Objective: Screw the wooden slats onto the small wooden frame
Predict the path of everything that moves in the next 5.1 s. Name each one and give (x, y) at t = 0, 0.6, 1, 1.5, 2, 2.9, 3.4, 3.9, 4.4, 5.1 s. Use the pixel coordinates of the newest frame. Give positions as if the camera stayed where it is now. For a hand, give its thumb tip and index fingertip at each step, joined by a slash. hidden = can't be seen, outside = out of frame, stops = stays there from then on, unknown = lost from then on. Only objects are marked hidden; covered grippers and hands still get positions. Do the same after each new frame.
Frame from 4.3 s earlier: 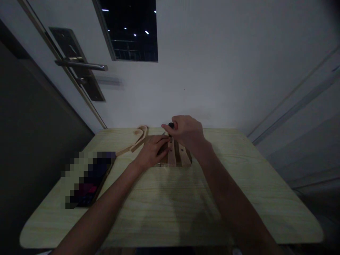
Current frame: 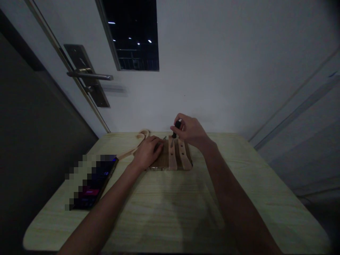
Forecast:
small black-handled screwdriver: (176, 130) (174, 131) (176, 132) (173, 133) (186, 136) (187, 140) (188, 139) (181, 139) stops
small metal screw: (165, 138) (164, 134) (164, 131) (164, 128) (173, 146) (173, 150) stops
left hand: (161, 144)/(164, 143) (166, 137)/(166, 136) (163, 135)/(164, 135) (163, 128)/(163, 128) (172, 147)/(175, 145) (171, 151)/(174, 149) (171, 152)/(170, 151) (171, 152)/(166, 154) stops
right hand: (171, 129)/(174, 127) (170, 129)/(173, 129) (171, 131)/(174, 131) (169, 130)/(171, 131) (184, 133)/(186, 134) (186, 138)/(186, 137) (190, 136)/(190, 130) (180, 135)/(179, 130) (180, 133)/(179, 128) (182, 133)/(182, 128)

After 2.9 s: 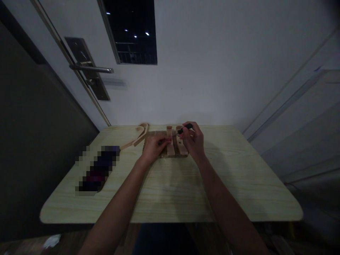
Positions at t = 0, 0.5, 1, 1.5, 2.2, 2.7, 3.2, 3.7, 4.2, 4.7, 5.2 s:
small black-handled screwdriver: (183, 130) (184, 129) (178, 128) (179, 127) (180, 127) (180, 127) (178, 127) (176, 128) (174, 127) stops
left hand: (169, 142)/(172, 139) (170, 142)/(168, 142) (169, 142)/(164, 144) (170, 143)/(164, 144) (170, 142)/(164, 144) (170, 143)/(164, 145) (170, 143)/(164, 145) (169, 143)/(163, 145) (170, 143)/(163, 145) (165, 140)/(168, 141) (168, 143)/(170, 142)
right hand: (183, 128)/(183, 127) (186, 125)/(186, 121) (177, 125)/(177, 120) (177, 123)/(177, 119) (179, 122)/(179, 119) (179, 122)/(179, 119) (176, 123)/(176, 121) (172, 125)/(173, 122) (173, 126)/(171, 119) (171, 127)/(169, 121) (170, 126)/(167, 119)

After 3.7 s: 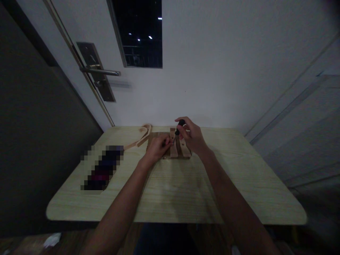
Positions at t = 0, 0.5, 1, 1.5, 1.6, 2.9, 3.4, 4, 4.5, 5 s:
small black-handled screwdriver: (179, 129) (177, 129) (176, 128) (176, 127) (176, 128) (174, 127) stops
left hand: (172, 144)/(165, 146) (172, 144)/(166, 145) (168, 141)/(171, 142) (171, 144)/(173, 143) stops
right hand: (176, 126)/(176, 123) (176, 127)/(175, 121) (174, 128)/(172, 122) (174, 127)/(171, 120) (173, 126)/(173, 123) (174, 127)/(168, 119) (170, 129)/(168, 122) (173, 127)/(167, 118) (173, 128)/(169, 121) (171, 130)/(165, 120)

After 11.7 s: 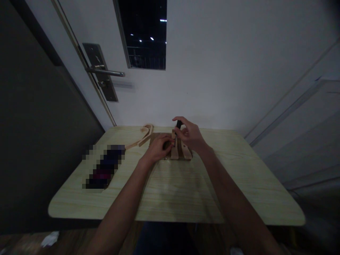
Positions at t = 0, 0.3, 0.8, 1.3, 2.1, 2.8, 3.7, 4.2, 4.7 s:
right hand: (176, 130)/(172, 122) (176, 132)/(173, 122) (173, 132)/(170, 123) (174, 132)/(173, 125) (176, 136)/(177, 128) (174, 134)/(171, 123) (171, 127)/(176, 128) (172, 129)/(170, 125) (171, 128)/(174, 127)

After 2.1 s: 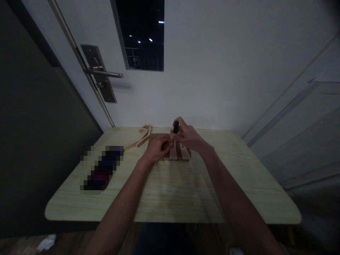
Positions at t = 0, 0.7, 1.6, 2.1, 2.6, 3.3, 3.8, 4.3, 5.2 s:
right hand: (174, 136)/(175, 128) (172, 135)/(170, 124) (169, 128)/(174, 128) (171, 130)/(169, 125) (170, 129)/(172, 127) (168, 133)/(169, 125) (173, 127)/(170, 125) (170, 129)/(169, 124) (170, 129)/(169, 126)

